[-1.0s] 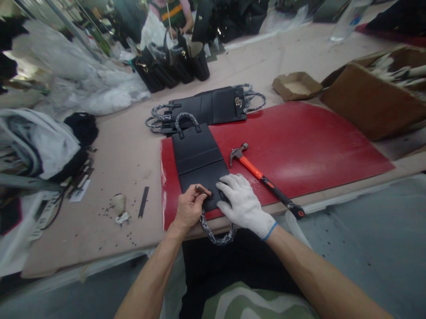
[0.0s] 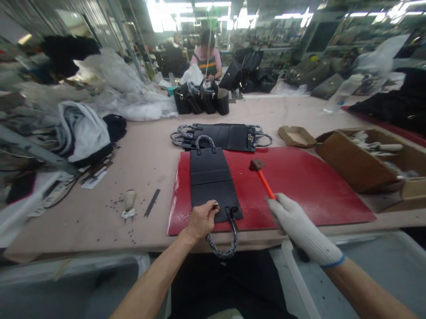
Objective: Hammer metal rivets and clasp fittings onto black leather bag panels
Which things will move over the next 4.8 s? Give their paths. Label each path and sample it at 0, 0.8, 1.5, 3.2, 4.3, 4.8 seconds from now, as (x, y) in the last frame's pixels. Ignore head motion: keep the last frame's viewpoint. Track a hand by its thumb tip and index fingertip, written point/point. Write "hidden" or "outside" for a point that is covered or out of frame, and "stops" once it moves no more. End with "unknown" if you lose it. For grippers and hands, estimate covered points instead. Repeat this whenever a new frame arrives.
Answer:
black leather bag panel with handles: (212, 180) (212, 180) (212, 180) (214, 186) (82, 276) outside
claw hammer with orange and black handle: (273, 198) (269, 225) (263, 197) stops
thin metal punch: (216, 206) (216, 206) (218, 210) (170, 199) stops
left hand: (215, 208)/(219, 208) (215, 209)/(219, 209) (219, 212)/(222, 213) (150, 198)/(148, 200) outside unknown
right hand: (270, 197)/(269, 204) (263, 226)/(267, 232) (223, 217)/(222, 201) (243, 238)/(245, 218) unknown

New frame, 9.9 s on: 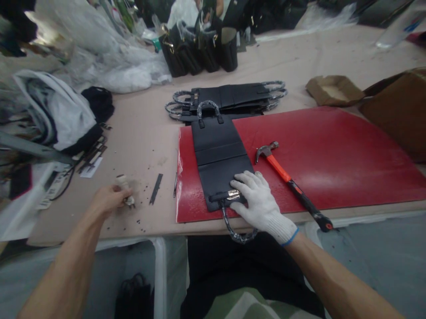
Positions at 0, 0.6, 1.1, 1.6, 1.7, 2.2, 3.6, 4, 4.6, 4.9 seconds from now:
claw hammer with orange and black handle: (288, 179) (288, 179) (288, 179) (288, 179) (288, 179) (288, 179) (295, 181) (314, 188) (382, 206) (400, 183)
tape-wrapped punch tool: (160, 196) (189, 204) (195, 206) (196, 206) (195, 208) (196, 202) (210, 190) stops
right hand: (233, 201)/(231, 184) (233, 200)/(231, 184) (233, 202)/(231, 184) (234, 200)/(231, 184) (234, 200)/(231, 185) (233, 200)/(232, 184) (307, 193)/(293, 184) (312, 189)/(299, 196) (332, 217)/(301, 205) (347, 207)/(313, 199)

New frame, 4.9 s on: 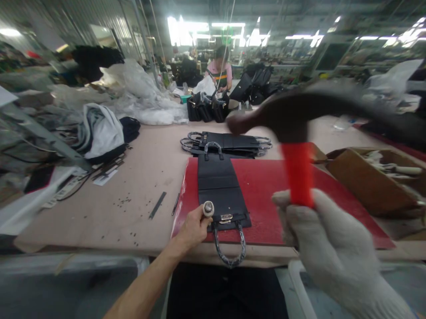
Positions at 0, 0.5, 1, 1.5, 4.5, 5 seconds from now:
black leather bag panel with metal clasp: (220, 186) (220, 186) (221, 187) (221, 187) (220, 175) (220, 175)
claw hammer with orange and black handle: (302, 202) (286, 220) (281, 216) stops
tape-wrapped punch tool: (208, 210) (208, 213) (202, 223) (187, 209) hidden hidden
left hand: (210, 218)/(212, 218) (209, 219)/(212, 214) (207, 223)/(208, 215) (198, 211)/(197, 210) unknown
right hand: (279, 211)/(270, 210) (287, 223)/(287, 221) (245, 226)/(243, 211) (243, 227)/(243, 210) unknown

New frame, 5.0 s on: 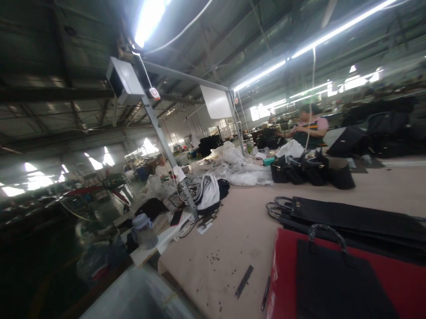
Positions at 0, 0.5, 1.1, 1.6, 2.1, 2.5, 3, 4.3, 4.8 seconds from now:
black leather bag panel with metal clasp: (339, 284) (342, 315) outside outside (325, 314) (323, 311) (327, 314) (321, 291) (324, 292)

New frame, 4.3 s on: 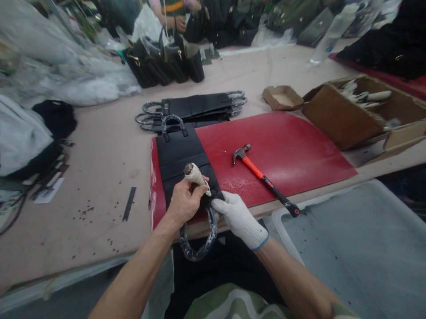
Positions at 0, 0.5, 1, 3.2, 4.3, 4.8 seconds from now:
tape-wrapped punch tool: (196, 176) (201, 186) (202, 188) hidden hidden (92, 206)
left hand: (206, 186)/(208, 181) (209, 193)/(210, 185) (211, 194)/(211, 186) unknown
right hand: (211, 204)/(213, 207) (216, 219)/(212, 218) (267, 194)/(266, 184) unknown

